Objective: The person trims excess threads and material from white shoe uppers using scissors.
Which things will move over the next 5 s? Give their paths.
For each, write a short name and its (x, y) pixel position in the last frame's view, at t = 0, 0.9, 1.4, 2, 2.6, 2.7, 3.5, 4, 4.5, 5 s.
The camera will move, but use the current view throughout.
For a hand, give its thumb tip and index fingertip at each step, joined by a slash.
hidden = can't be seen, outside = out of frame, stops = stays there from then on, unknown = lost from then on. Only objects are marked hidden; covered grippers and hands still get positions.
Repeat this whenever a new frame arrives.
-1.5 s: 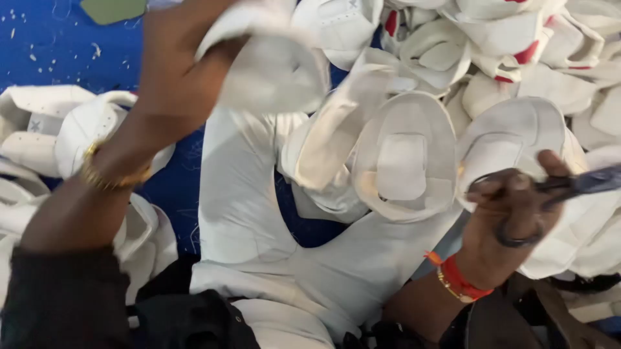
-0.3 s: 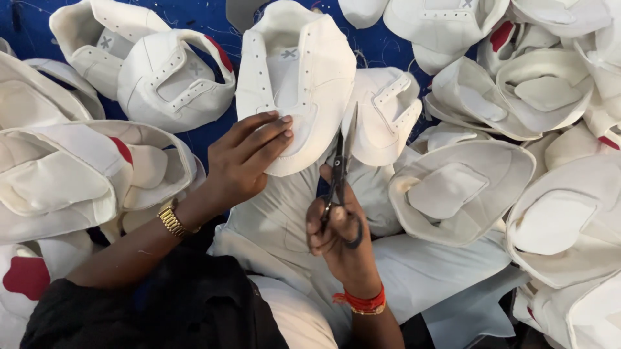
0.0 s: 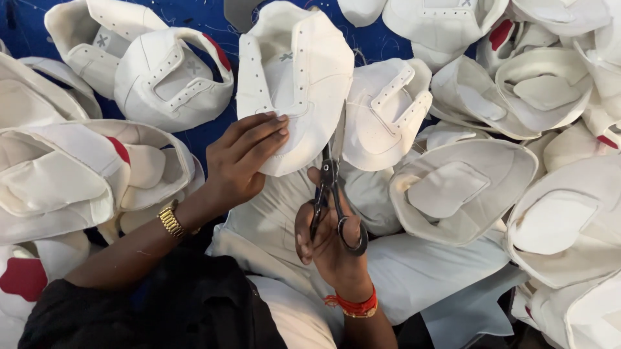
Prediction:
black-handled scissors: (330, 174) (373, 151) (401, 176) (351, 176) (319, 188) (318, 187) (317, 183) (323, 178) (324, 173) (310, 170)
white shoe upper: (294, 89) (274, 67) (338, 100) (327, 98) (336, 94) (336, 94) (333, 96) (335, 97) (328, 97) (337, 99)
left hand: (259, 149)/(283, 131) (235, 127)/(244, 104) (286, 135)/(301, 126) (319, 152)/(311, 116) (300, 123)/(304, 116) (303, 129)/(304, 120) (300, 128)/(302, 126) (296, 105)/(295, 89) (307, 111)/(303, 108) (303, 99)/(292, 99)
right hand: (359, 218)/(313, 171) (355, 182)/(355, 154) (360, 203)/(390, 174) (340, 216)/(350, 184) (338, 226)/(317, 189) (337, 225)/(314, 189) (338, 220)/(312, 189) (347, 219)/(320, 181) (340, 210)/(321, 175) (333, 210)/(306, 179)

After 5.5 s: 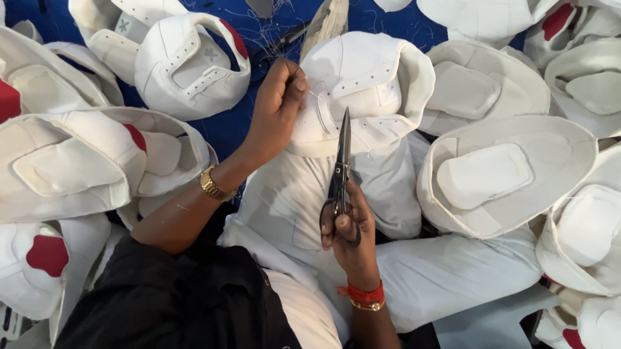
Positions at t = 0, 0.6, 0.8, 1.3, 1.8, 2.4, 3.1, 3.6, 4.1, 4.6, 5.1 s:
black-handled scissors: (341, 174) (334, 164) (336, 167) (401, 182) (385, 170) (350, 189) (336, 186) (342, 182) (329, 176) (322, 175) (330, 173)
white shoe upper: (359, 92) (357, 91) (356, 95) (370, 89) (359, 103) (362, 103) (363, 103) (359, 101) (362, 105) (361, 106) (356, 104)
left hand: (301, 82)/(300, 86) (299, 82)/(295, 89) (306, 98)/(291, 79) (322, 156)/(332, 154) (330, 141)/(345, 114) (333, 134)/(332, 119) (330, 124)/(326, 121) (333, 111)/(337, 105) (321, 101)/(319, 103) (326, 98)/(342, 73) (309, 60)/(312, 61)
right hand: (345, 220)/(342, 176) (338, 206)/(335, 169) (325, 204)/(340, 171) (369, 204)/(394, 182) (358, 200)/(385, 171) (358, 232)/(344, 189) (352, 223)/(331, 189) (352, 224)/(337, 185) (346, 214)/(322, 178) (320, 212)/(323, 176) (326, 215)/(332, 178)

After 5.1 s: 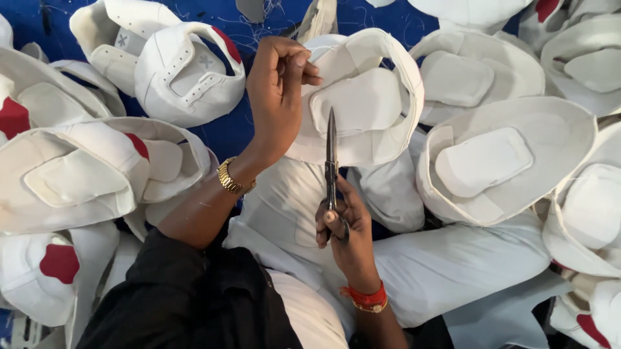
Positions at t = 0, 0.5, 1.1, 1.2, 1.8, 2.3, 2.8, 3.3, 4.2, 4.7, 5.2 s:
black-handled scissors: (331, 170) (338, 169) (355, 148) (352, 139) (369, 148) (364, 165) (376, 179) (370, 179) outside outside (512, 107)
white shoe upper: (351, 99) (351, 103) (351, 108) (351, 109) (349, 110) (376, 106) (382, 111) (384, 114) (582, 66) (542, 78) outside
left hand: (302, 57)/(305, 58) (346, 56)/(336, 45) (335, 47)/(330, 44) (334, 49)/(330, 47) (327, 86)/(310, 64) (340, 110)/(359, 82) (348, 115)/(369, 91) (344, 114)/(363, 88) (504, 104)/(513, 58) (495, 52)/(504, 83) (465, 5)/outside
right hand: (328, 211)/(333, 174) (332, 207)/(338, 176) (380, 194)/(354, 154) (379, 185)/(349, 146) (368, 197)/(366, 154) (397, 219)/(348, 165) (384, 228)/(361, 186) (372, 234)/(366, 186) (581, 122)/outside (538, 128)/(578, 108) (470, 132)/(514, 96)

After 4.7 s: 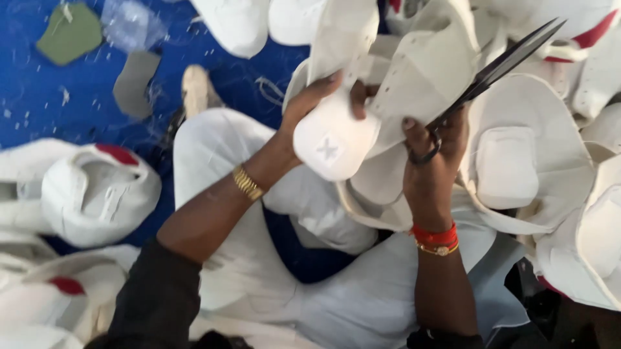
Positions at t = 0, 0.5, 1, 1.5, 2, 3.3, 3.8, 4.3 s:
black-handled scissors: (475, 89) (376, 118) (343, 121) (342, 119) (341, 118) (497, 92) (542, 99) (571, 67)
white shoe upper: (388, 82) (293, 23) (273, 15) (278, 12) (278, 8) (385, 114) (360, 112) hidden
left hand: (330, 81)/(359, 99) (282, 51)/(306, 16) (268, 48)/outside (270, 50)/(303, 4) (270, 49)/(306, 5) (347, 92)/(362, 75) (346, 74)/(353, 46) (421, 110)/(425, 40)
right hand: (410, 126)/(438, 91) (350, 156)/(375, 105) (333, 168)/(341, 128) (328, 169)/(341, 126) (328, 165)/(342, 124) (429, 137)/(455, 95) (471, 110)/(504, 83) (484, 84)/(528, 56)

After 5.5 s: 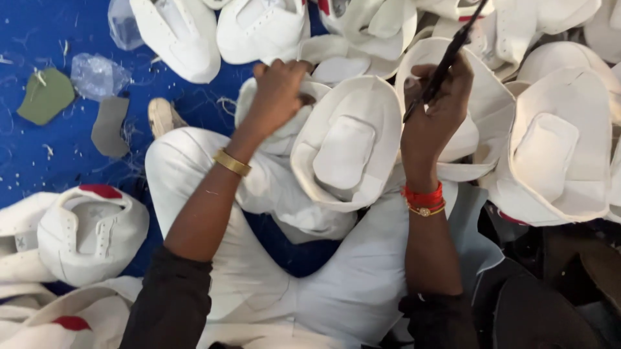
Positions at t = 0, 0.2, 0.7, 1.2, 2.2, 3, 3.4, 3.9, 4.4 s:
black-handled scissors: (451, 53) (451, 45) (294, 133) (302, 107) (236, 184) (228, 205) (227, 207) (238, 202) (231, 198)
white shoe upper: (277, 114) (260, 70) (233, 47) (232, 43) (166, 170) (166, 165) (171, 167) (180, 168) (174, 166)
left hand: (308, 101)/(307, 75) (253, 51)/(243, 42) (213, 37)/(210, 14) (196, 38)/(196, 13) (172, 218)/(148, 198) (172, 200)/(168, 204) (167, 203)/(164, 204) (165, 210)/(161, 202) (166, 213)/(160, 202)
right hand: (415, 81)/(446, 55) (400, 90)/(435, 56) (326, 146)/(283, 140) (304, 136)/(294, 124) (258, 215)/(241, 178) (260, 220)/(234, 202) (268, 225)/(236, 204) (267, 223)/(246, 200) (263, 218)/(238, 199)

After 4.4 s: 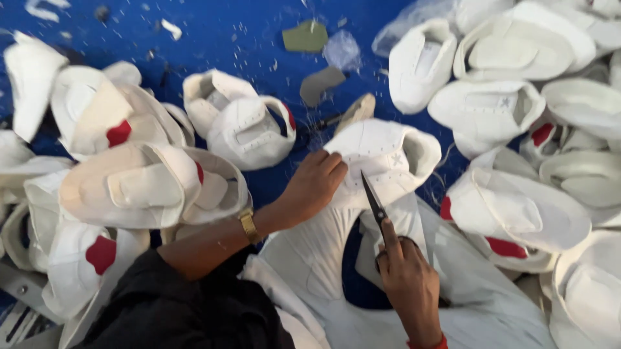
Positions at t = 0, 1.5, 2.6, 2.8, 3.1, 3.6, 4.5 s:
black-handled scissors: (380, 215) (369, 214) (361, 207) (361, 208) (391, 205) (444, 234) (402, 217)
white shoe upper: (380, 163) (378, 159) (379, 160) (376, 161) (379, 163) (388, 148) (389, 178)
left hand: (336, 180)/(343, 172) (350, 163)/(339, 162) (346, 158)/(336, 159) (333, 148)/(325, 148) (336, 162)/(326, 147) (351, 197)/(361, 195) (357, 197)/(365, 193)
right hand: (385, 250)/(387, 222) (375, 244)/(378, 216) (371, 244)/(371, 212) (371, 247)/(371, 213) (391, 237)/(399, 211) (422, 248)/(457, 233) (402, 257)/(413, 223)

